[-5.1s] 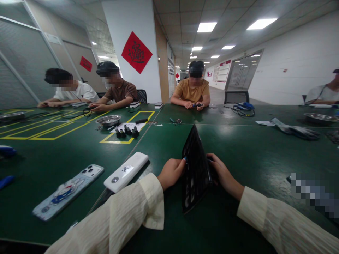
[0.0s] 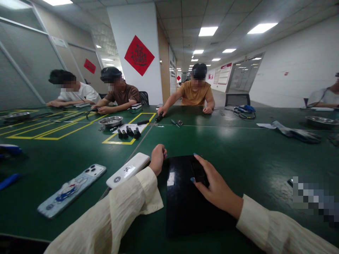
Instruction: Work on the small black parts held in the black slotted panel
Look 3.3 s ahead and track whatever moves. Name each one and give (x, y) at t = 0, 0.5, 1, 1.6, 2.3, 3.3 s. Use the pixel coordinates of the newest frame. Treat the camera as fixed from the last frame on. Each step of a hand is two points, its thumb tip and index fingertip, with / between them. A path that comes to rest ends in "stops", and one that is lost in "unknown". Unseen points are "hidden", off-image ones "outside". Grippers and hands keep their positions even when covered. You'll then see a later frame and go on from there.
black slotted panel: (194, 194) (194, 193) (190, 188) (191, 180) (219, 160) (272, 153)
right hand: (198, 181)/(196, 157) (187, 240)/(172, 212) (175, 230)/(162, 208) (164, 209)/(164, 182) (197, 167)/(199, 156) (248, 151)/(247, 147)

